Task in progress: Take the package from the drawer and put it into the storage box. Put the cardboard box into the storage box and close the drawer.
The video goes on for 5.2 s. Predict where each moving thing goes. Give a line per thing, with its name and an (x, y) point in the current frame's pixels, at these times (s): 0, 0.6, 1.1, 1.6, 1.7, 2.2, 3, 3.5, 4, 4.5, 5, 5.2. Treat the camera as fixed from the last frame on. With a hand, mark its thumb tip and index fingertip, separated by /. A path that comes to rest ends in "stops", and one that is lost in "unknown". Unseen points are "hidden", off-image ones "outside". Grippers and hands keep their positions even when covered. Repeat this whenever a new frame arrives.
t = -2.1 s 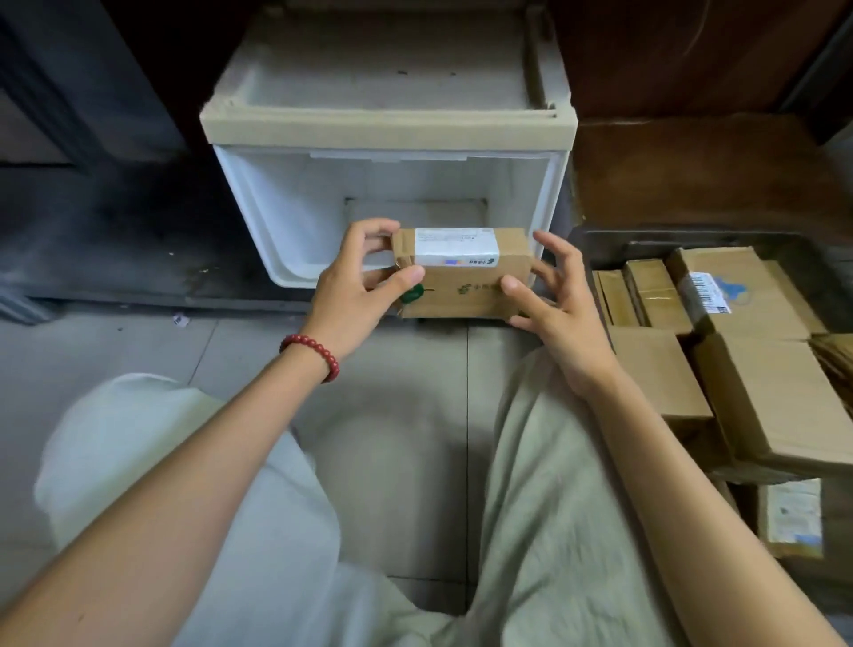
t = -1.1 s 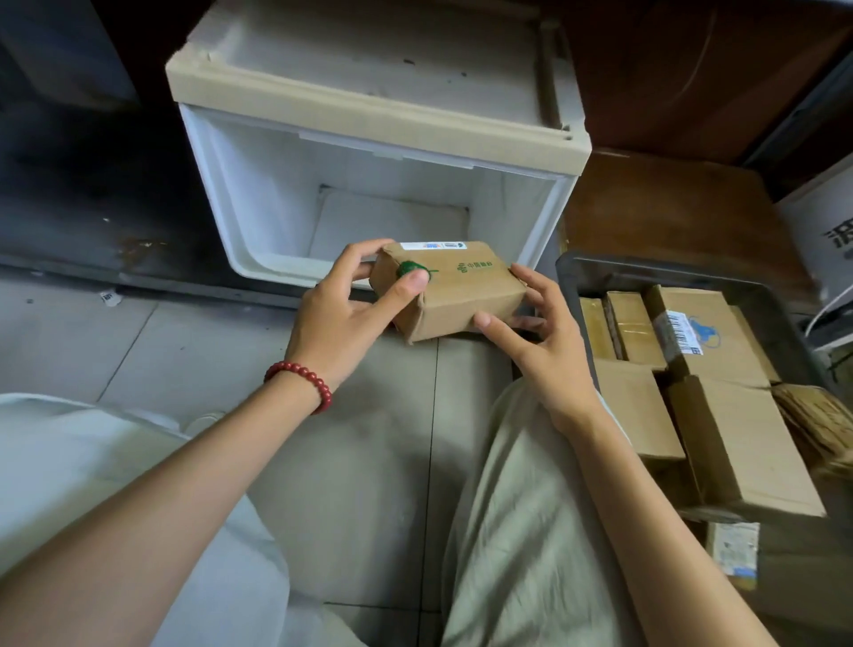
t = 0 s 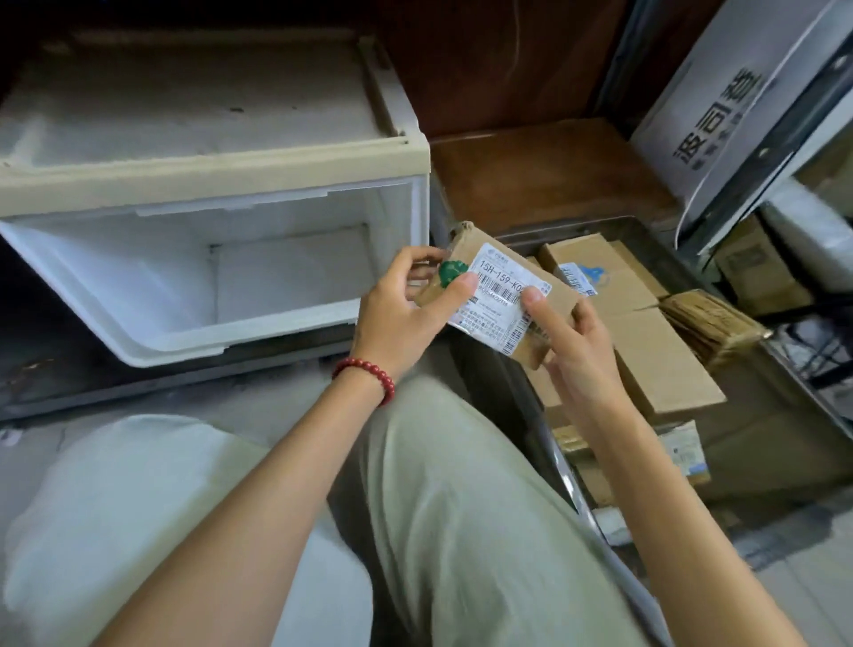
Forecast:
small cardboard package with green print and white label: (504, 297) (660, 435) (686, 446) stops
larger taped cardboard box with white label: hidden hidden hidden hidden outside outside outside outside (32, 151) (222, 351) (206, 331) (214, 311)
left hand: (475, 275)/(449, 255) (682, 422)/(649, 390) (653, 438)/(650, 415) (564, 360)/(558, 325) (522, 329)/(510, 294) (319, 106)/(279, 11) outside outside outside (122, 397)/outside (59, 366)/(30, 364) (25, 346)/(26, 344)
right hand: (522, 299)/(531, 288) (741, 415)/(725, 404) (743, 431)/(732, 401) (638, 400)/(648, 360) (624, 384)/(635, 342) (458, 87)/outside outside outside (74, 73)/(177, 28) (266, 225)/(291, 261) (268, 216)/(256, 231) (289, 202)/(268, 220)

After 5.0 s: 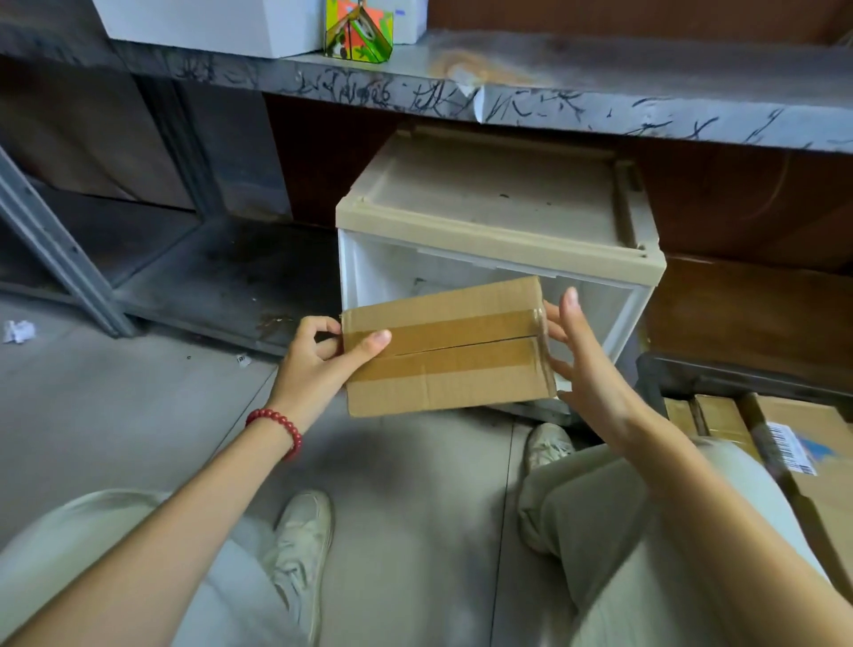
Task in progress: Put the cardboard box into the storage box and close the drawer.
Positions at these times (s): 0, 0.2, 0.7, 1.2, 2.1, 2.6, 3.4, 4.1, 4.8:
larger taped cardboard box with white label: (448, 348) (459, 337) (444, 335) (453, 309) (645, 302) outside (807, 437) (812, 428) (824, 430)
left hand: (383, 337)/(350, 326) (377, 317)/(359, 314) (323, 288)/(352, 267) (345, 292)/(363, 273) (607, 283)/(578, 240) outside/(848, 296) (839, 445)/(811, 378) (794, 446)/(797, 387) (510, 339)/(504, 300)
right hand: (569, 293)/(521, 292) (583, 287)/(531, 287) (577, 290)/(510, 302) (609, 281)/(548, 296) (791, 306)/(767, 310) outside outside outside (639, 312)/(658, 281)

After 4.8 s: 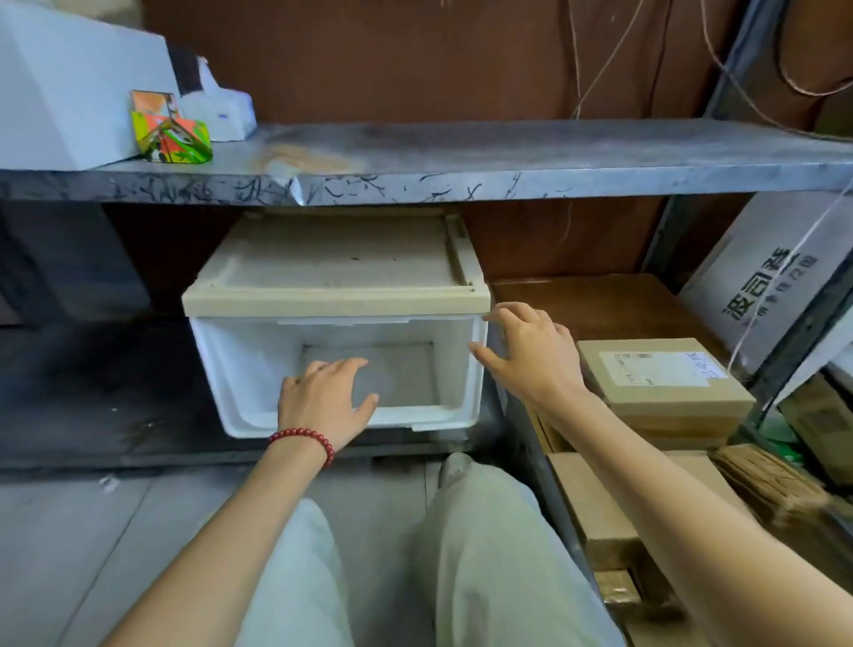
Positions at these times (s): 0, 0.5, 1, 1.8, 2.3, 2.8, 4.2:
translucent ribbed plastic drawer door: (343, 320) (343, 320) (360, 324) (361, 329) (353, 340) (350, 370) (363, 368)
left hand: (376, 386)/(366, 351) (339, 348)/(334, 318) (329, 323)/(328, 305) (341, 331)/(335, 316) (345, 362)/(335, 335) (334, 441)/(319, 407) (332, 452)/(329, 430)
right hand: (470, 338)/(482, 311) (405, 335)/(407, 312) (383, 319)/(389, 302) (391, 327)/(395, 322) (388, 361)/(391, 336) (385, 432)/(384, 397) (382, 455)/(392, 418)

